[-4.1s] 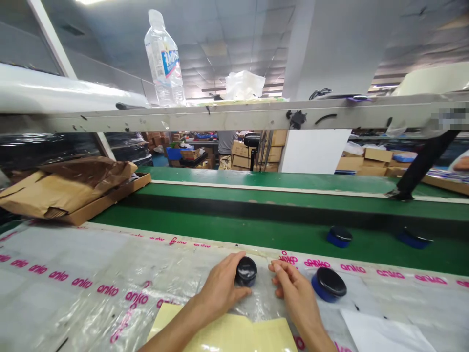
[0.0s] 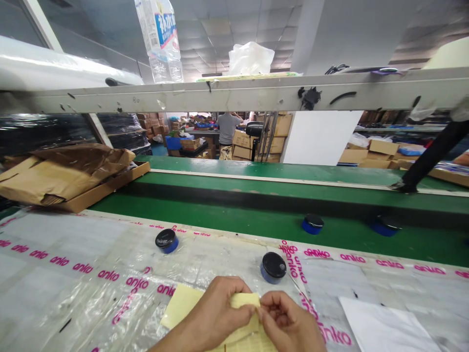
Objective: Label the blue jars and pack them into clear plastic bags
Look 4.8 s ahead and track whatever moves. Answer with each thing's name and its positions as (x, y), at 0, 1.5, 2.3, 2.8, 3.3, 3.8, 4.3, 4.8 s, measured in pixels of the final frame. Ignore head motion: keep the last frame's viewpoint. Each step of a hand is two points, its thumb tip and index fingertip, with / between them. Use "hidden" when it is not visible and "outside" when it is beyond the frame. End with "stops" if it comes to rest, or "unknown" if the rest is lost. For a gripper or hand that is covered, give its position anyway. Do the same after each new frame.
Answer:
yellow label sheet: (218, 321) (219, 320) (220, 322) (219, 320) (219, 321) (220, 321) (224, 331) (228, 326)
left hand: (250, 313)/(253, 313) (252, 314)/(262, 290) (252, 312)/(261, 314) (252, 313)/(261, 316) (251, 312)/(262, 315) (253, 314)/(263, 314) (248, 301)/(260, 296) (247, 300)/(258, 282)
right hand: (259, 307)/(258, 310) (261, 311)/(260, 317) (264, 313)/(261, 317) (267, 313)/(266, 322) stops

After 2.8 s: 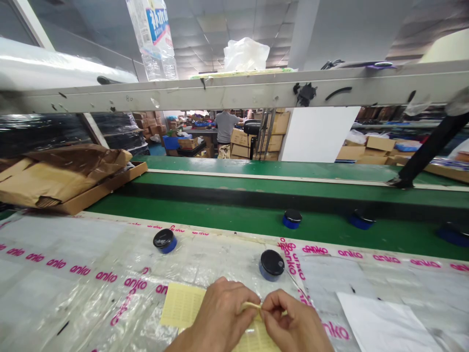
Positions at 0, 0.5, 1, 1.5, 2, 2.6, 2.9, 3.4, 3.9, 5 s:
blue jar with black lid: (271, 265) (271, 265) (271, 265) (271, 265) (271, 265) (266, 265) (262, 265) stops
yellow label sheet: (218, 319) (218, 319) (219, 320) (222, 329) (226, 324) (231, 308) stops
left hand: (250, 311)/(259, 314) (249, 309)/(261, 313) (251, 312)/(261, 311) (247, 299)/(258, 293) (245, 298)/(256, 280) (264, 277)/(266, 257) (256, 275)/(263, 254) (256, 273)/(265, 250) (256, 271)/(266, 253) (258, 269)/(266, 252)

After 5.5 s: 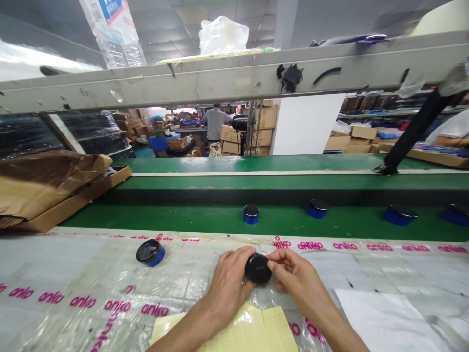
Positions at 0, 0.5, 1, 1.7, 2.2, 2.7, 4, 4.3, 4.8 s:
blue jar with black lid: (257, 268) (255, 263) (252, 262) (326, 253) (355, 265) stops
yellow label sheet: (226, 332) (226, 332) (226, 332) (226, 332) (226, 332) (218, 340) (215, 345) stops
left hand: (252, 276)/(259, 255) (257, 276)/(259, 254) (248, 277)/(256, 261) (249, 283)/(253, 252) (235, 248)/(239, 241) (240, 342)/(243, 305) (240, 320)/(253, 313) (240, 318)/(253, 314) (242, 319)/(253, 319)
right hand: (269, 262)/(268, 264) (269, 251)/(262, 251) (255, 272)/(254, 248) (321, 255)/(334, 242) (301, 289)/(295, 281) unknown

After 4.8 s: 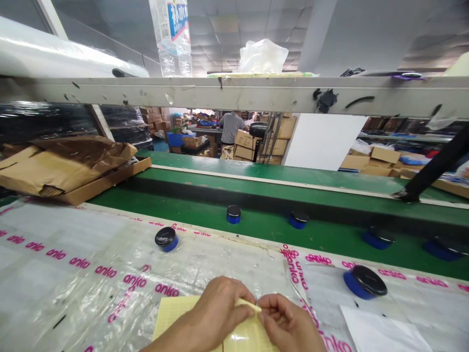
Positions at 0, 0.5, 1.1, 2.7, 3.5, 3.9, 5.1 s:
blue jar with black lid: (233, 214) (233, 214) (233, 214) (242, 247) (252, 261) (251, 262) (244, 258)
yellow label sheet: (221, 326) (221, 326) (223, 326) (218, 309) stops
left hand: (249, 310)/(259, 313) (247, 310)/(259, 318) (251, 314)/(258, 304) (253, 261)/(239, 238) (249, 275)/(253, 252) (249, 280)/(251, 257) (254, 280)/(251, 246)
right hand: (259, 313)/(256, 313) (261, 311)/(261, 320) (263, 306)/(263, 321) unknown

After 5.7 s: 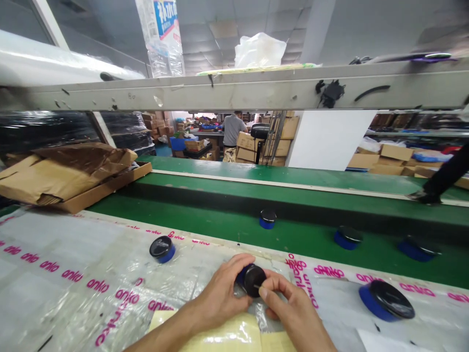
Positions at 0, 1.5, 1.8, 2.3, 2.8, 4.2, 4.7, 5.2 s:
left hand: (248, 299)/(255, 261) (258, 297)/(261, 269) (257, 297)/(259, 268) (256, 296)/(259, 268) (255, 296)/(258, 267) (252, 294)/(260, 265) (252, 276)/(255, 261) (253, 296)/(255, 260)
right hand: (260, 287)/(267, 303) (263, 284)/(267, 298) (264, 284)/(266, 296) (265, 284)/(268, 295) (265, 285)/(265, 292) (264, 285)/(265, 293) (266, 277)/(262, 273) (261, 269)/(256, 270)

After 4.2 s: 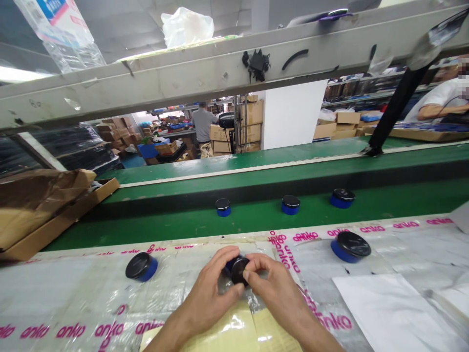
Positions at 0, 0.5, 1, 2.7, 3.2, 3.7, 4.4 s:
blue jar with black lid: (238, 269) (237, 268) (235, 268) (87, 297) stops
blue jar with black lid: (223, 206) (223, 206) (223, 206) (223, 206) (214, 209) (224, 246) (229, 255)
yellow label sheet: (215, 330) (215, 330) (215, 330) hidden hidden (201, 349) (217, 349)
left hand: (239, 284)/(242, 254) (235, 267)/(237, 252) (242, 285)/(238, 250) (191, 225)/(185, 208) (208, 217)/(203, 208) (220, 266)/(207, 249) (229, 278)/(221, 252)
right hand: (248, 272)/(249, 280) (248, 264)/(246, 261) (243, 258)/(241, 260) unknown

